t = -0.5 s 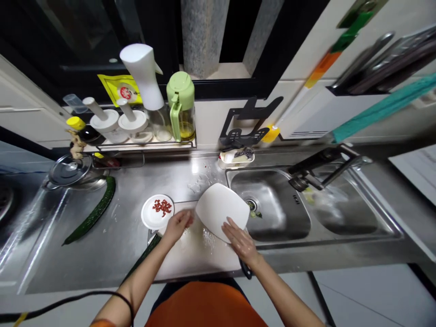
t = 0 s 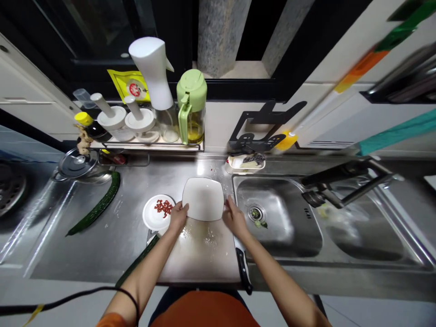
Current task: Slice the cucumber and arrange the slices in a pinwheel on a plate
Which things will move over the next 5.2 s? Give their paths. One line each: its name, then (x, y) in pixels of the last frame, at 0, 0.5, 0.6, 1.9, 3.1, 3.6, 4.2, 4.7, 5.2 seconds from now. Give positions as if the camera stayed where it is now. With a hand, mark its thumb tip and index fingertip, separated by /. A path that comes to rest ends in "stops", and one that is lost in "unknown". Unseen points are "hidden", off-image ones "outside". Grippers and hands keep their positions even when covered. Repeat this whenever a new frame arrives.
white square plate: (203, 199) (205, 189) stops
cucumber with cut end: (138, 260) (138, 260) (138, 260) (140, 257) (184, 248) (186, 246) (185, 239) (189, 243) (191, 238)
black-handled kitchen knife: (240, 250) (240, 250) (240, 250) (239, 245) (221, 250) (215, 241) (216, 239) (213, 233) (214, 238)
left hand: (190, 203)/(190, 203) (193, 194)/(192, 196) (193, 193)/(191, 197) (154, 247)/(148, 239) (200, 245)/(199, 231) (199, 244)/(199, 233) (191, 236)/(195, 228) (196, 243)/(194, 232) (198, 242)/(204, 234)
right hand: (227, 211)/(224, 197) (222, 198)/(221, 189) (222, 198)/(221, 189) (238, 252)/(241, 242) (229, 267)/(222, 252) (224, 263)/(218, 249) (226, 260)/(219, 246) (225, 254)/(216, 243) (228, 259)/(216, 246)

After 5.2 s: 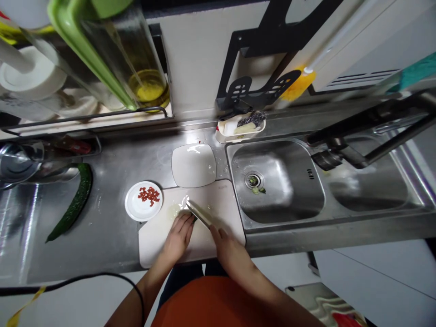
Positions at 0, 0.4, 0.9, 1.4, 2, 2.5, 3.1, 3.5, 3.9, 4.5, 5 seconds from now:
black-handled kitchen knife: (207, 221) (209, 233) (210, 234) (210, 234) (209, 231) (207, 229) (206, 225) (203, 223) (202, 222) (210, 231) (213, 237)
right hand: (224, 241)/(211, 228) (230, 257)/(215, 239) (231, 257)/(215, 241) (231, 256)/(215, 241) (230, 252)/(214, 243) (227, 248)/(213, 241) (226, 244)/(213, 239) (221, 240)/(211, 237) (216, 236)/(209, 233) (233, 253)/(217, 242) (237, 258)/(219, 247)

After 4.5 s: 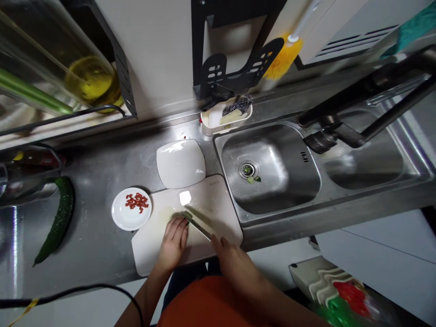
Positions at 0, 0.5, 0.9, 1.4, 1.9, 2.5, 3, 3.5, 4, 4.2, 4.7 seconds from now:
black-handled kitchen knife: (204, 232) (207, 238) (207, 237) (203, 234) (201, 230) (197, 225) (196, 223) (204, 222) (205, 236) stops
right hand: (229, 252)/(212, 242) (233, 257)/(215, 247) (230, 256)/(214, 247) (225, 251)/(211, 247) (220, 248)/(209, 244) (215, 240)/(205, 237) (214, 238)/(204, 235) (226, 245)/(213, 236) (228, 254)/(212, 245) stops

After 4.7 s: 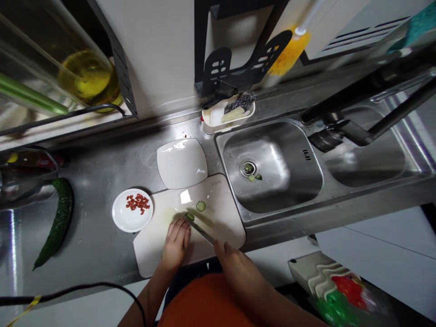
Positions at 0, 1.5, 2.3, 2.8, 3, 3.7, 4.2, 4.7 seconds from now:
black-handled kitchen knife: (207, 236) (200, 226) (205, 220) (206, 236) (206, 237) (206, 236) (203, 233) (201, 229)
right hand: (230, 254)/(215, 248) (219, 243)/(208, 239) (223, 239)/(211, 234) (229, 252)/(215, 249) (230, 254)/(215, 248) (229, 253)/(214, 250) (225, 250)/(213, 246) (221, 247)/(211, 243)

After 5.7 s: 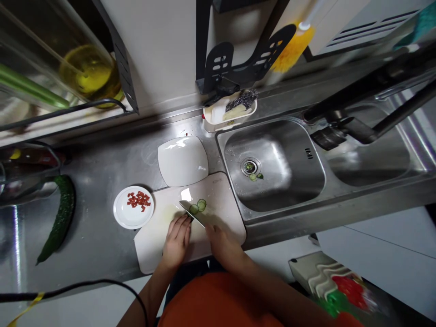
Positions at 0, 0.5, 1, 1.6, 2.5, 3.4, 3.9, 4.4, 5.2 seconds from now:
black-handled kitchen knife: (200, 219) (205, 225) (207, 234) (205, 232) (201, 226) (199, 220) (205, 232) (207, 235) (204, 231)
right hand: (217, 236)/(207, 232) (227, 247)/(214, 240) (231, 252)/(217, 249) (228, 249)/(216, 247) (221, 243)/(209, 238) (218, 236)/(208, 232) (227, 250)/(214, 244) (229, 252)/(214, 245) (227, 249)/(213, 244)

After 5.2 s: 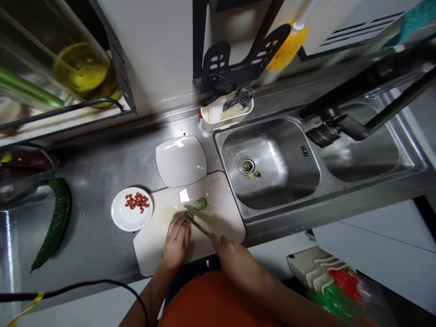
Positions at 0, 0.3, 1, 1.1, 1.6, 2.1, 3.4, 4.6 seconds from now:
black-handled kitchen knife: (204, 231) (202, 230) (199, 223) (199, 222) (198, 220) (206, 220) (211, 227) (207, 235)
right hand: (227, 247)/(213, 243) (225, 246)/(211, 240) (218, 238)/(208, 235) (217, 236)/(208, 234) (216, 236)/(206, 233) (227, 236)/(215, 228) (233, 247)/(219, 236) (232, 255)/(214, 241)

